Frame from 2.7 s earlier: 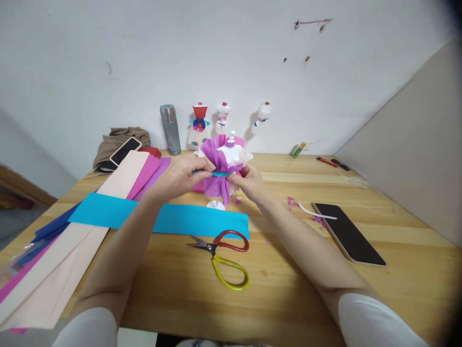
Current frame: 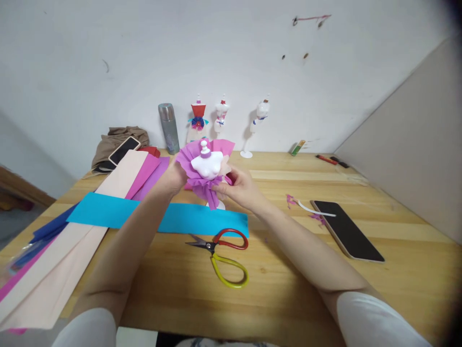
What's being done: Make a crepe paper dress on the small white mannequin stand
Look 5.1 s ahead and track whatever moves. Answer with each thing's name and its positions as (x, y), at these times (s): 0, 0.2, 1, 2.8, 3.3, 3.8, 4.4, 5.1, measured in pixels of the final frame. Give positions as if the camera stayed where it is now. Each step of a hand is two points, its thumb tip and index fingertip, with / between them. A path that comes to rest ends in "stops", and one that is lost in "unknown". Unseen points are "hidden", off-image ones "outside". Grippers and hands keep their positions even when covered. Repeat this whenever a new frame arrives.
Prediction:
white mannequin stand with purple and pink crepe paper dress: (209, 177) (213, 170) (216, 164) (207, 166) (208, 168) (212, 166) (213, 168) (218, 167)
right hand: (207, 186)/(206, 172) (211, 176)/(213, 162) (212, 173)/(217, 161) (215, 168)/(210, 171) (220, 166)/(220, 170) (227, 164)/(226, 174) (229, 164)/(228, 178) (237, 165)/(236, 176)

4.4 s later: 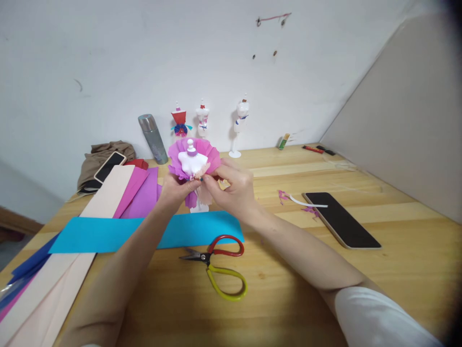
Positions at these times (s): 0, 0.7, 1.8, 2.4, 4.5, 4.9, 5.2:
right hand: (208, 172)/(210, 186) (213, 174)/(214, 185) (218, 162)/(213, 167) (213, 165)/(214, 174) (204, 176)/(209, 184) (207, 175)/(213, 187) (207, 175)/(214, 189)

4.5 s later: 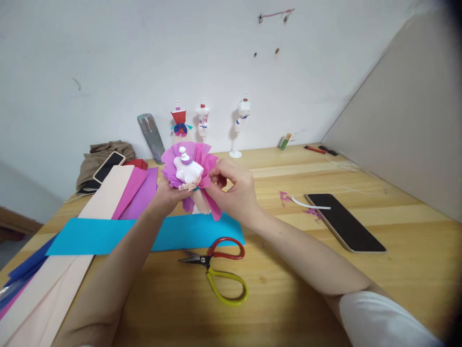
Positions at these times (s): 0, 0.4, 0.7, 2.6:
left hand: (197, 189)/(193, 173) (201, 190)/(192, 172) (204, 191)/(194, 173) (200, 185)/(196, 184)
right hand: (204, 178)/(209, 186) (207, 177)/(213, 189) (207, 177)/(213, 191) (226, 166)/(230, 186)

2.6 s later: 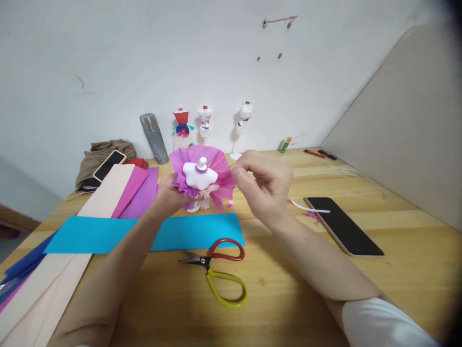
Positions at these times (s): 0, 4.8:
white mannequin stand with purple and pink crepe paper dress: (200, 184) (210, 191)
left hand: (203, 185)/(198, 184) (215, 204)/(209, 191)
right hand: (230, 167)/(233, 186) (242, 154)/(236, 150)

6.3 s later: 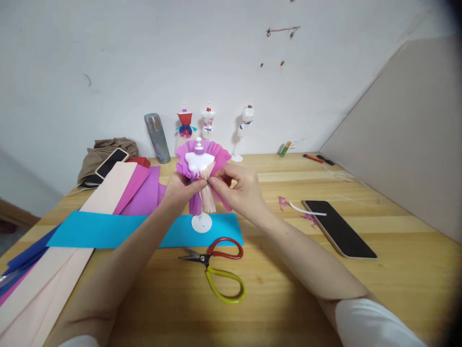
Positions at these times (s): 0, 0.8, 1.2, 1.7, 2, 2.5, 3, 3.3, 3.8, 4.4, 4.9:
white mannequin stand with purple and pink crepe paper dress: (201, 179) (196, 176) (197, 175) (201, 179) (201, 178) (197, 177) (199, 178) (193, 175) (170, 168) (197, 180) (205, 186)
left hand: (212, 183)/(205, 170) (206, 176)/(201, 169) (207, 175)/(202, 169) (215, 185)/(206, 175) (211, 178)/(209, 170) (202, 177)/(203, 163) (205, 179)/(206, 166) (198, 173)/(198, 158) (170, 158)/(177, 158) (208, 182)/(203, 176) (210, 187)/(203, 194)
right hand: (211, 177)/(218, 187) (207, 181)/(208, 190) (208, 178)/(207, 183) (210, 178)/(211, 184) (211, 177)/(211, 183) (213, 174)/(213, 180) (217, 173)/(209, 168) (218, 174)/(208, 165) (215, 272)/(214, 259) (214, 240)/(218, 249) (218, 180)/(223, 189)

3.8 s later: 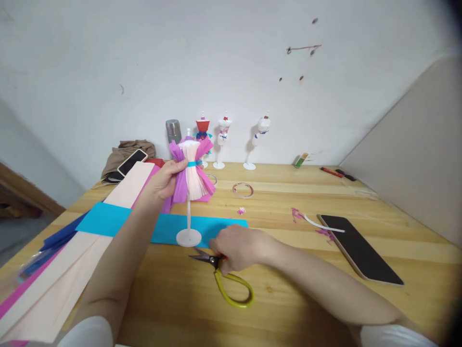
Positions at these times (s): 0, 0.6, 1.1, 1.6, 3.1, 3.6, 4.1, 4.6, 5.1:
white mannequin stand with purple and pink crepe paper dress: (190, 169) (215, 182) (222, 188) (226, 191) (227, 198) (230, 202) (202, 174) (190, 170) (189, 169)
scissors with red and yellow handles: (222, 267) (222, 267) (222, 267) (222, 267) (222, 267) (222, 267) (222, 267) (221, 267) (235, 240)
left hand: (192, 160)/(197, 161) (225, 184)/(220, 179) (225, 190)/(218, 195) (225, 194)/(223, 198) (222, 210)/(219, 200) (222, 209)/(221, 206) (206, 176)/(204, 166) (194, 165)/(200, 161) (189, 162)/(195, 160)
right hand: (224, 273)/(223, 261) (229, 239)/(232, 248) (237, 183)/(241, 192) (246, 183)/(244, 194) (261, 170)/(249, 176) (250, 187)/(249, 191) (248, 262)/(234, 250) (232, 280)/(221, 261) (250, 245)/(223, 235)

